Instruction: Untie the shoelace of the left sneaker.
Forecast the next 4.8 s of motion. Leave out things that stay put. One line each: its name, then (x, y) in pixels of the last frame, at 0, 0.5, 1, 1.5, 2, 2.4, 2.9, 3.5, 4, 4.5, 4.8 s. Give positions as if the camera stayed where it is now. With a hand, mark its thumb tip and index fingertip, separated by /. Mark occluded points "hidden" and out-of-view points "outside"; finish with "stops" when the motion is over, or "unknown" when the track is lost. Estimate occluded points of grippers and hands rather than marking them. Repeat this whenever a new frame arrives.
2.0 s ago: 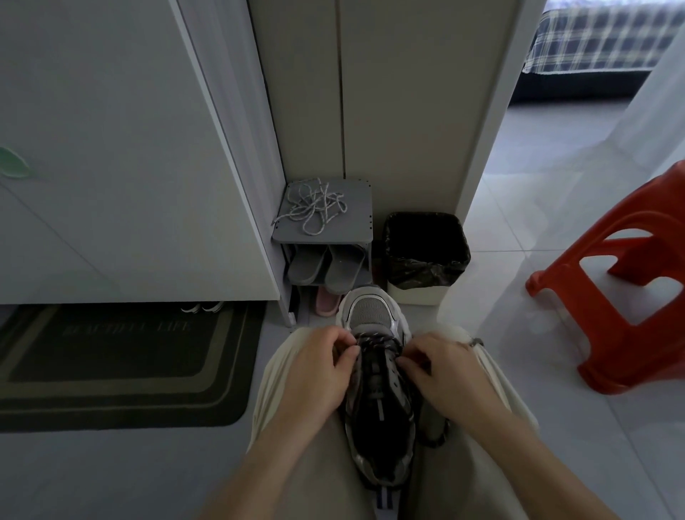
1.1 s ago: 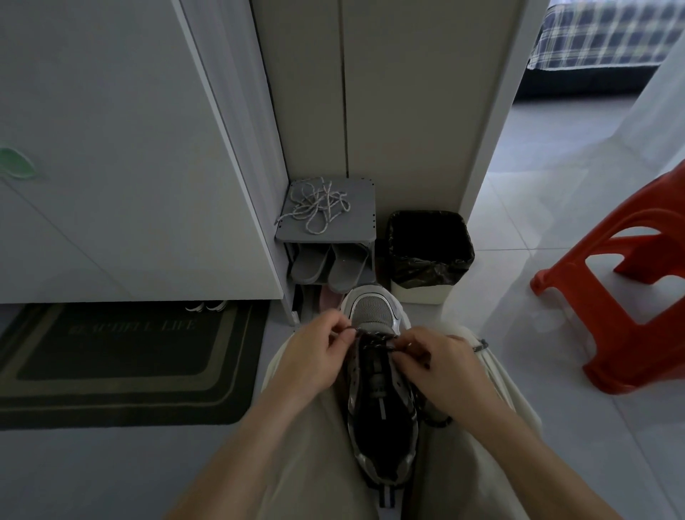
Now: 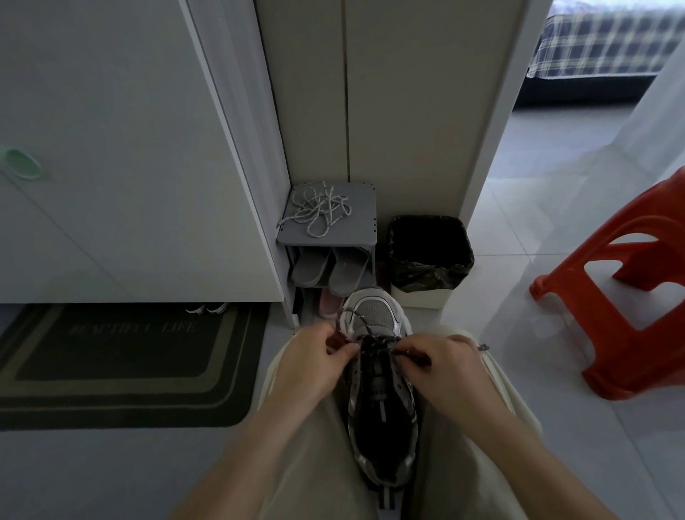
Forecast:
left hand: (361, 341)/(349, 344) (355, 341)/(347, 342) (322, 319)/(306, 314) (319, 327)/(324, 328) (329, 340)/(331, 336) (350, 357)/(352, 346) (352, 356)/(354, 341) (341, 338)/(335, 360) (364, 341)/(362, 335) (379, 352)/(364, 325) (377, 352)/(362, 318)
right hand: (397, 355)/(392, 347) (391, 353)/(388, 349) (396, 356)/(391, 350) (390, 354)/(389, 346) (378, 347)/(380, 347) (369, 348)/(373, 348) (370, 349)/(369, 359) (401, 335)/(394, 329) (393, 339)/(393, 334) (382, 309)/(382, 318) (390, 339)/(390, 334)

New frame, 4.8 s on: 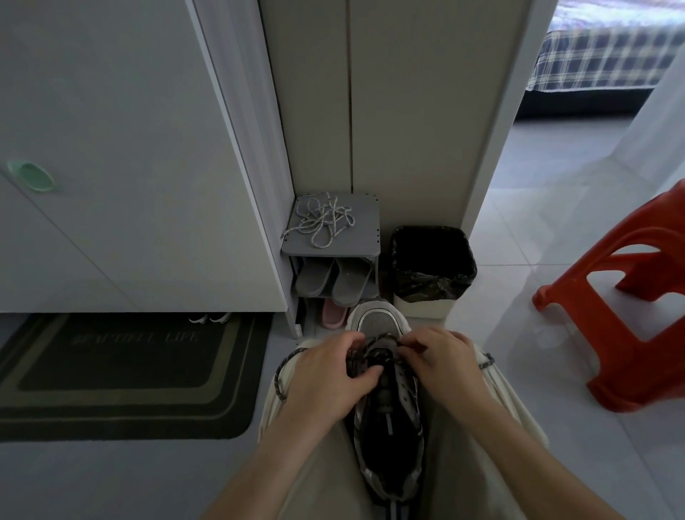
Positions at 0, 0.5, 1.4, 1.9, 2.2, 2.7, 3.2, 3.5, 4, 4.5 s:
dark speckled shoelace: (383, 339) (383, 327) (402, 277) (416, 288) (419, 296) (421, 320) (419, 329) (419, 332) (403, 343) (374, 352)
left hand: (384, 364)/(368, 329) (384, 365)/(367, 331) (382, 367)/(365, 332) (380, 367)/(364, 334) (380, 367)/(362, 335) (382, 370)/(364, 335) (380, 368)/(362, 335) (380, 369)/(363, 334) (378, 358)/(370, 335) (340, 310)/(344, 315)
right hand: (396, 350)/(396, 345) (390, 342)/(396, 341) (415, 291)/(412, 295) (413, 320)/(418, 331) (401, 340)/(413, 352) (408, 329)/(415, 334) (409, 333)/(415, 340) (415, 333)/(427, 345) (404, 351)/(408, 358) (406, 361)/(406, 359)

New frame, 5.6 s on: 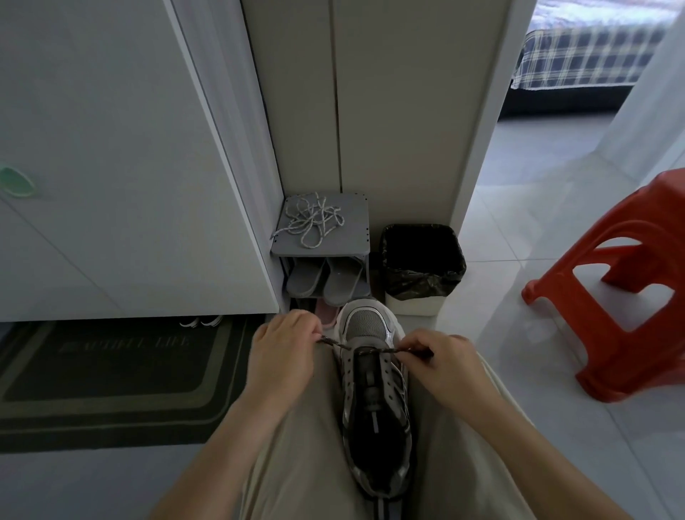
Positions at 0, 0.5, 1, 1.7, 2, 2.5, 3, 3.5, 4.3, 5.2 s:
dark speckled shoelace: (369, 348) (371, 342) (348, 347) (351, 347) (341, 343) (347, 348) (338, 345) stops
left hand: (312, 335)/(315, 339) (336, 346)/(341, 333) (291, 321)/(294, 324) (333, 333)/(339, 336) (285, 320)/(290, 318) (340, 344)/(340, 345) (333, 349)/(332, 323) (314, 333)/(318, 334) (341, 347)/(343, 347) (337, 338)/(335, 342)
right hand: (396, 353)/(398, 350) (397, 353)/(400, 354) (392, 355)/(396, 353) (387, 357)/(391, 353) (391, 358)/(392, 354) (389, 358)/(389, 354) (380, 350)/(379, 349) (372, 348)/(377, 350) (367, 361)/(371, 360) (366, 356)/(369, 360)

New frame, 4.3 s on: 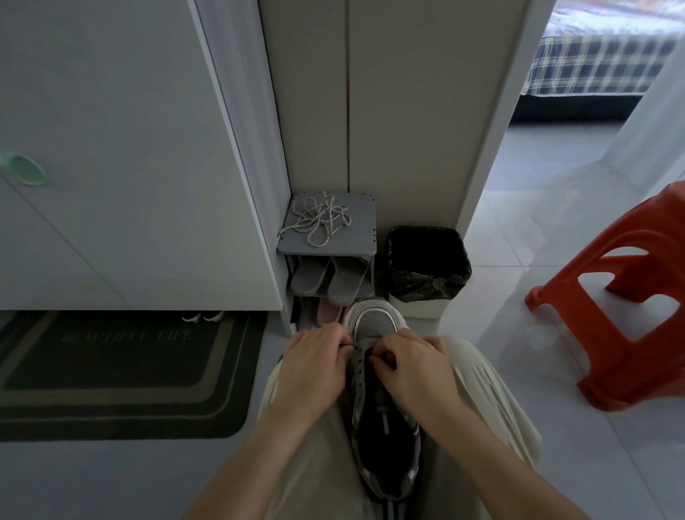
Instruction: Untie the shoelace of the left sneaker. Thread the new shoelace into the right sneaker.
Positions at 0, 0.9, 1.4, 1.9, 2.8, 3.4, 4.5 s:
grey and black sneaker: (382, 404) (381, 404) (382, 404) (378, 388) stops
dark speckled shoelace: (349, 345) (345, 342) (339, 314) (326, 253) (437, 218) (418, 203) hidden
left hand: (349, 346)/(350, 346) (345, 337)/(343, 341) (327, 310)/(330, 319) (313, 172)/(316, 177) (442, 204)/(443, 207) (432, 189)/(434, 188) (330, 232)/(325, 232)
right hand: (374, 362)/(378, 360) (373, 356)/(376, 360) (373, 344)/(371, 351) (325, 278)/(330, 281) (450, 171)/(449, 174) (422, 207)/(423, 207) (392, 252)/(398, 240)

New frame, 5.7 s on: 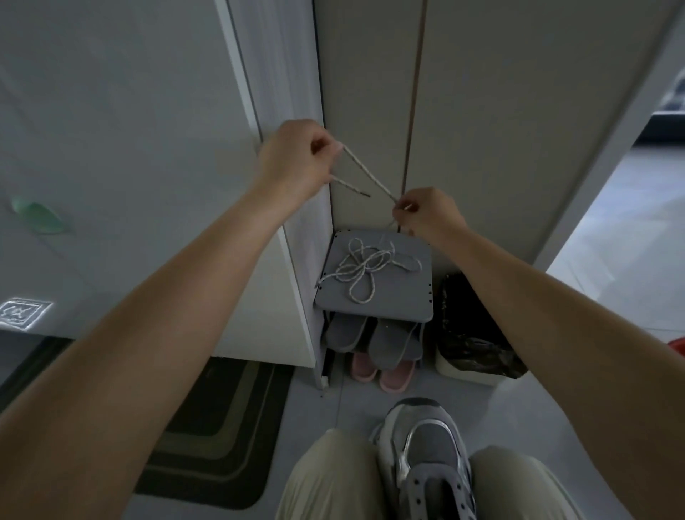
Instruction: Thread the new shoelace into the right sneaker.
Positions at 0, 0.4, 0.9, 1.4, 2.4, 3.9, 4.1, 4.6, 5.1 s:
grey and black sneaker: (428, 472) (428, 472) (428, 472) (428, 472) (428, 472) (424, 492) stops
light grey shoelace: (387, 194) (354, 213) (363, 304) (512, 459) (355, 348) (455, 474) stops
left hand: (336, 140)/(335, 154) (196, 180)/(208, 189) (78, 289)/(91, 288) (517, 402)/(486, 352) (274, 298)/(271, 316) outside/(473, 503) outside/(471, 504) (473, 518)/(464, 506) (450, 516)/(454, 519)
right hand: (397, 208)/(396, 213) (457, 227)/(453, 232) (582, 271)/(576, 279) (476, 369)/(492, 387) (615, 425)/(626, 440) (483, 508)/(498, 508) (473, 508)/(493, 508) (467, 504)/outside outside/(485, 519)

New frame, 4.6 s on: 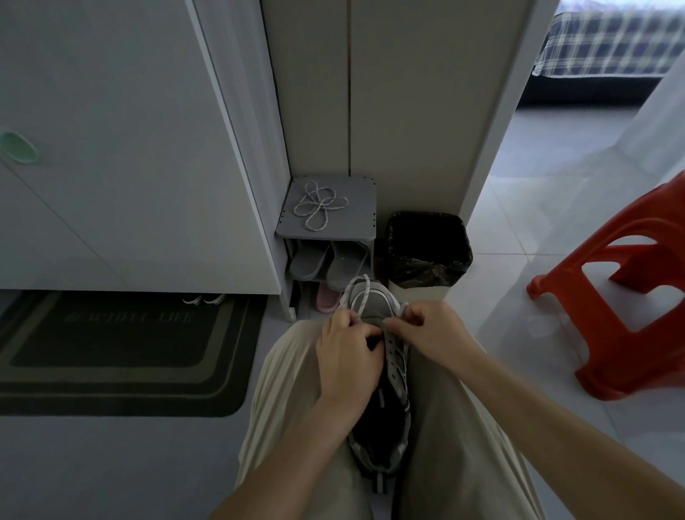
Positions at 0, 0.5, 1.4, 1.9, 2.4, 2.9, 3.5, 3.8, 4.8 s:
grey and black sneaker: (379, 384) (376, 383) (377, 384) (373, 389) (369, 392) (370, 376) (369, 368) (372, 368) (378, 357)
light grey shoelace: (364, 284) (363, 282) (360, 289) (374, 346) (364, 353) (379, 331) (378, 318) (380, 319) (387, 301)
left hand: (386, 332)/(382, 329) (371, 331)/(375, 338) (377, 338)/(376, 337) (338, 349)/(350, 331) (350, 336)/(340, 315) (354, 327)/(339, 338) (332, 300)/(337, 317) (358, 328)/(351, 331) (337, 279)/(351, 273)
right hand: (381, 322)/(402, 334) (371, 338)/(394, 332) (381, 343)/(370, 333) (370, 349)/(366, 349) (364, 368)/(364, 365) (394, 334)/(392, 338) (398, 322)/(400, 326) (396, 320)/(398, 325) (403, 290)/(403, 289)

